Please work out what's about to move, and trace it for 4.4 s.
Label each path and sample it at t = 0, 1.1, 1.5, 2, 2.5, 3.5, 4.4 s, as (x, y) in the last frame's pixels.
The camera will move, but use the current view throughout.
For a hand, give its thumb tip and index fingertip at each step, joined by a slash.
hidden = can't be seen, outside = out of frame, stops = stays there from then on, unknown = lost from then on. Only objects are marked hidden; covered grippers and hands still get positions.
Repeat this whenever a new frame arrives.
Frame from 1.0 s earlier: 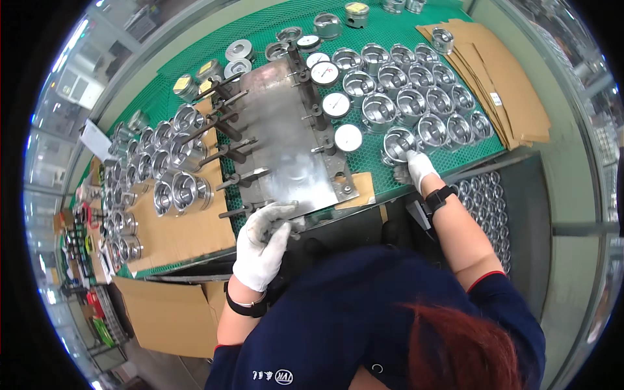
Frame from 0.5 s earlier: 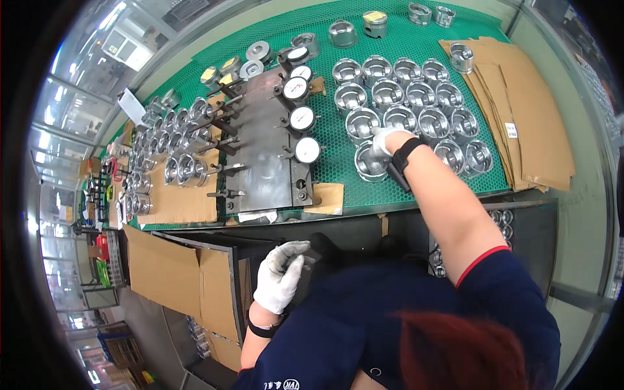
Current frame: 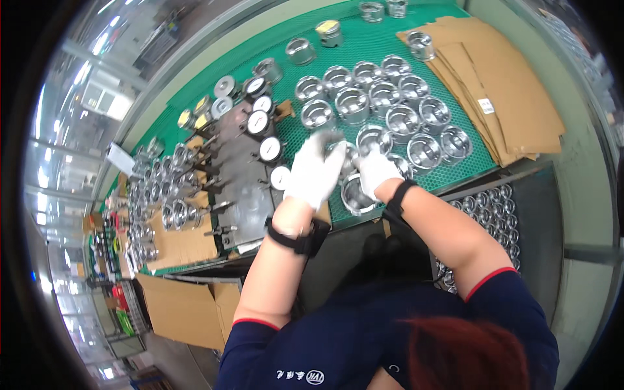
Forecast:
bunch of four silver pistons: (368, 164) outside (468, 381) (473, 364) (480, 336) (482, 322) (482, 322)
bunch of four silver pistons: (330, 97) (311, 107) (339, 196) (489, 326) (482, 300) stops
left hand: (342, 148)/(335, 139) (324, 99)/(321, 89) (356, 197)/(358, 179) (489, 332)/(494, 326) (480, 306)/(484, 301) (481, 302)/(493, 291) (391, 95)/(379, 71)
right hand: (363, 170)/(359, 163) outside (460, 383)/(468, 379) (466, 366)/(474, 361) (473, 335)/(479, 332) (476, 328)/(487, 327) (483, 321)/(493, 313)

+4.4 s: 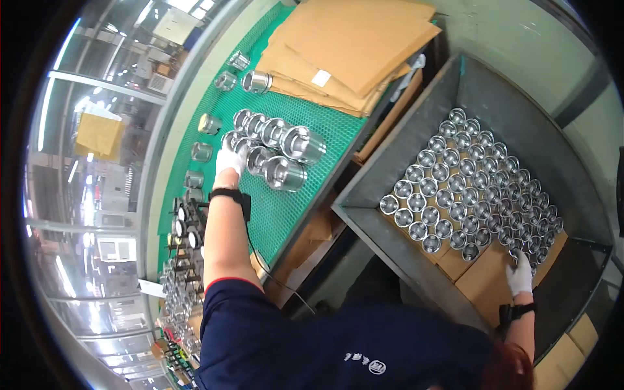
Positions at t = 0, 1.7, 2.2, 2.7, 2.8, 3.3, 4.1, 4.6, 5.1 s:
bunch of four silver pistons: (244, 135) (387, 240) (490, 279) (481, 261) (481, 261) (491, 254) (491, 254) (491, 254) hidden
bunch of four silver pistons: (283, 154) (537, 321) (518, 307) (508, 285) (509, 285) (514, 283) (514, 283) (514, 283) hidden
left hand: (248, 146)/(233, 136) (384, 257)/(381, 221) (491, 289)/(493, 275) (482, 270)/(486, 262) (483, 270)/(488, 262) (491, 269)/(494, 249) (374, 343)/(367, 323) (259, 338)/(241, 327) (203, 312)/(202, 313)
right hand: (509, 266)/(516, 249) (529, 330)/(539, 315) (509, 314)/(516, 304) (497, 287)/(504, 282) (498, 286)/(506, 282) (503, 295)/(517, 285) (472, 340)/(481, 329) (428, 333)/(431, 322) (278, 295)/(270, 282)

